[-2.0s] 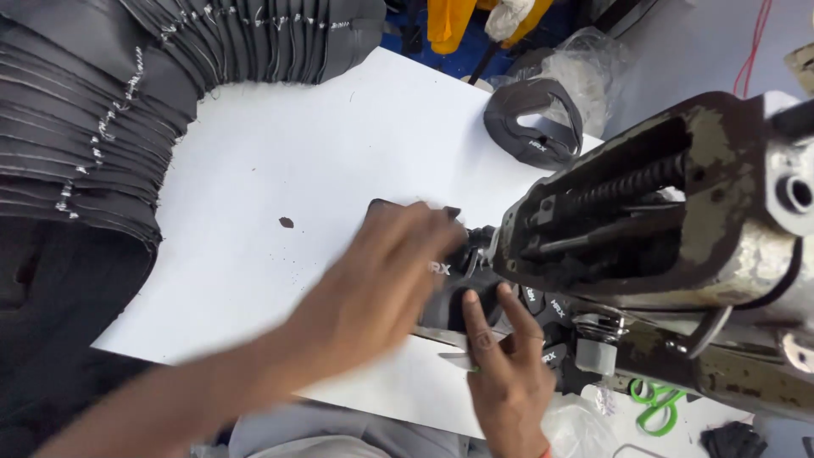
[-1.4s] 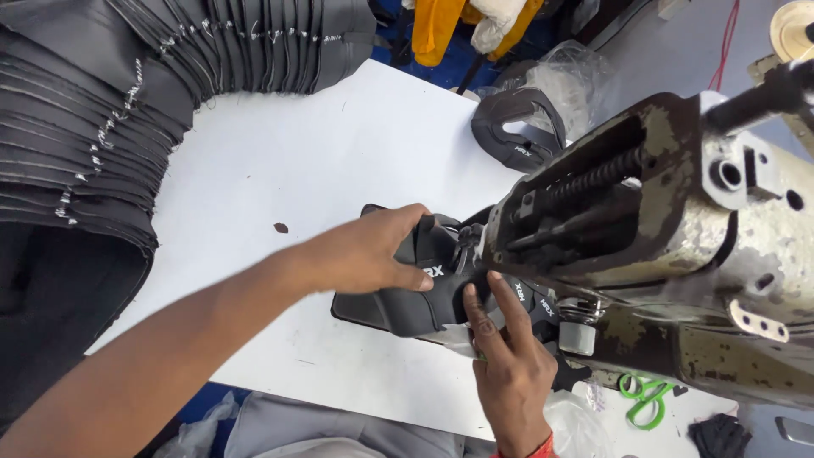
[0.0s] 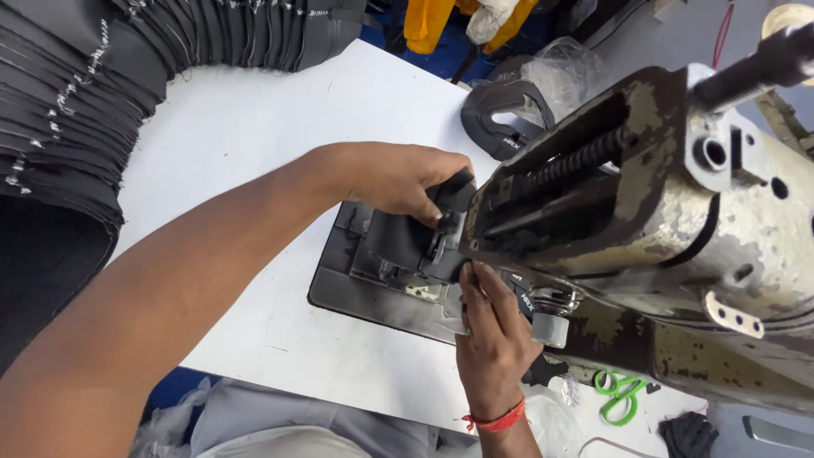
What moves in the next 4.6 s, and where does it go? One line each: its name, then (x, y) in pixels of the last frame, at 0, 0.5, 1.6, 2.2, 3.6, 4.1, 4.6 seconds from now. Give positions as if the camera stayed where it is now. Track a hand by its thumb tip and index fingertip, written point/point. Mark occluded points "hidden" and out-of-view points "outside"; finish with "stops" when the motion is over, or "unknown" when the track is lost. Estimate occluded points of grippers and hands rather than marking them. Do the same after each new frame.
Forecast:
black shoe upper with HRX logo: (422, 232) (426, 211) (428, 209) (427, 211) (418, 212) stops
black shoe upper: (45, 274) (45, 274) (45, 274) (45, 274) (45, 274) outside hidden
green-handled thread snips: (460, 323) (459, 363) (426, 388) (426, 388) (526, 316) (528, 289) (512, 352)
left hand: (440, 225)/(458, 197) (448, 211)/(465, 174) (436, 173)/(471, 144) (454, 168)/(460, 163) outside outside unknown
right hand: (473, 291)/(466, 268) (448, 345)/(450, 327) (421, 385)/(421, 359) (421, 382)/(423, 359) (512, 300)/(519, 295) (517, 280)/(526, 284) (481, 345)/(496, 348)

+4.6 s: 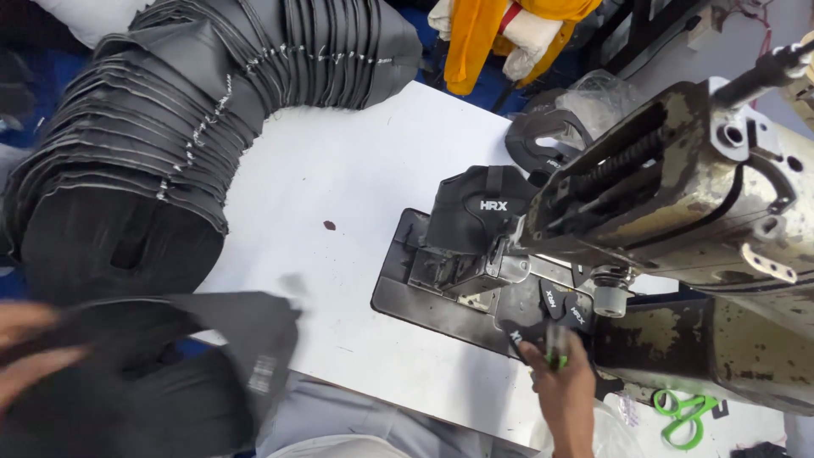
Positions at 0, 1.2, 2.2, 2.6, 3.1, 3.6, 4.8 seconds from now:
black shoe upper: hidden (486, 377) (488, 377) (481, 375) (476, 377) (470, 379) (466, 369)
black HRX logo patch: (524, 341) hidden (483, 409) (478, 404) (478, 385) (472, 387) (469, 381)
green-handled thread snips: (556, 349) (616, 438) (557, 441) (557, 423) (563, 382) (548, 375) (546, 367)
right hand: (525, 341)/(540, 346) (575, 419)/(564, 409) (501, 418)/(507, 397) (500, 413)/(505, 398) (515, 375)/(532, 330) (490, 391)/(514, 360) (496, 390)/(522, 350)

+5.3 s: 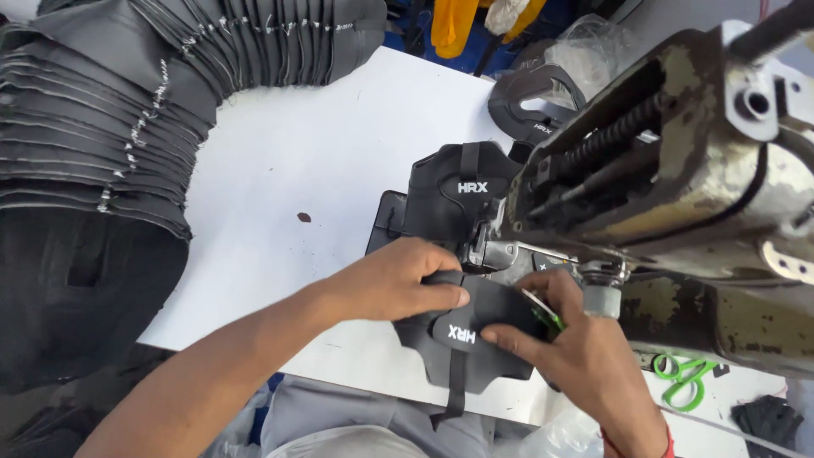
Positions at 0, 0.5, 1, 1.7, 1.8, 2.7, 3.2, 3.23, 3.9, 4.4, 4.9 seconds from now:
black shoe upper: (464, 328) (462, 293) (461, 292) (466, 277) (466, 272) (475, 278) (469, 269) (469, 269) (469, 239) (471, 243) (450, 271)
black HRX logo patch: (464, 328) (463, 289) (461, 287) (466, 260) (467, 260) (465, 252) (470, 228) (471, 229) (455, 221) (459, 215) (457, 244)
green-handled thread snips: (544, 310) (541, 283) (541, 279) (541, 271) (546, 267) (541, 284) (534, 287) (537, 285) hidden hidden hidden
left hand: (463, 300)/(449, 297) (461, 265)/(450, 272) (450, 276)/(455, 269) (453, 218)/(445, 185) (439, 218)/(430, 185) (465, 255)/(460, 209) (465, 246)/(477, 207) (465, 246)/(478, 207) (456, 228)/(434, 195) (452, 200)/(441, 168) (440, 231)/(435, 224)
right hand: (486, 332)/(527, 282) (497, 305)/(507, 268) (488, 302)/(510, 265) (507, 289)/(501, 260) (503, 289)/(504, 260) (507, 279)/(522, 258) (506, 271)/(532, 264) (507, 269)/(533, 259) (535, 242)/(527, 222) (546, 236)/(544, 215) (612, 275)/(602, 268)

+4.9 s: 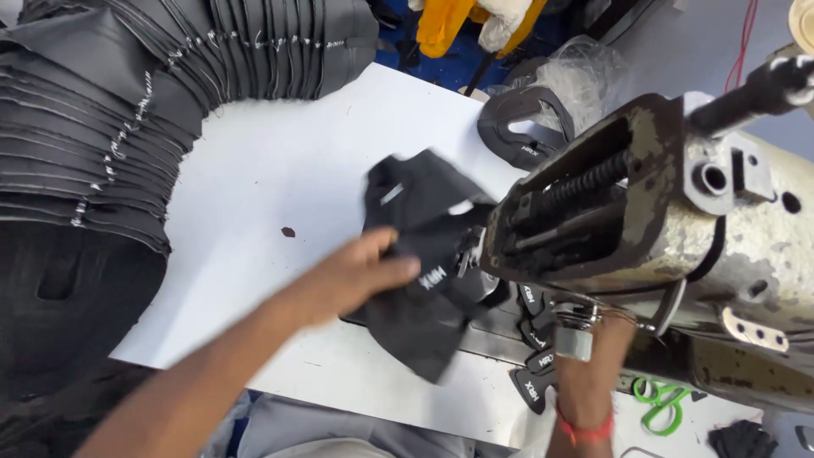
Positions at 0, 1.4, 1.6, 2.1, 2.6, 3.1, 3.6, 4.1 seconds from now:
black shoe upper with HRX logo: (420, 193) (367, 206) (363, 205) (432, 71) hidden hidden hidden hidden
black shoe upper: (426, 303) (395, 351) (395, 351) (395, 351) (422, 329) (422, 322) (420, 319) (424, 315)
black HRX logo patch: (434, 276) hidden hidden (444, 297) stops
green-handled thread snips: hidden (424, 302) (476, 319) (590, 355) (540, 316) (527, 305) stops
left hand: (418, 260)/(415, 249) (347, 290)/(318, 298) (344, 302)/(317, 305) (388, 265)/(374, 180) (435, 310)/(437, 278) (442, 300)/(438, 280) stops
right hand: (592, 304)/(582, 296) (389, 287)/(431, 277) (385, 273)/(423, 268) (547, 339)/(544, 322) (511, 308)/(500, 295) (476, 300)/(497, 313) (480, 292)/(496, 306) (476, 303)/(485, 307)

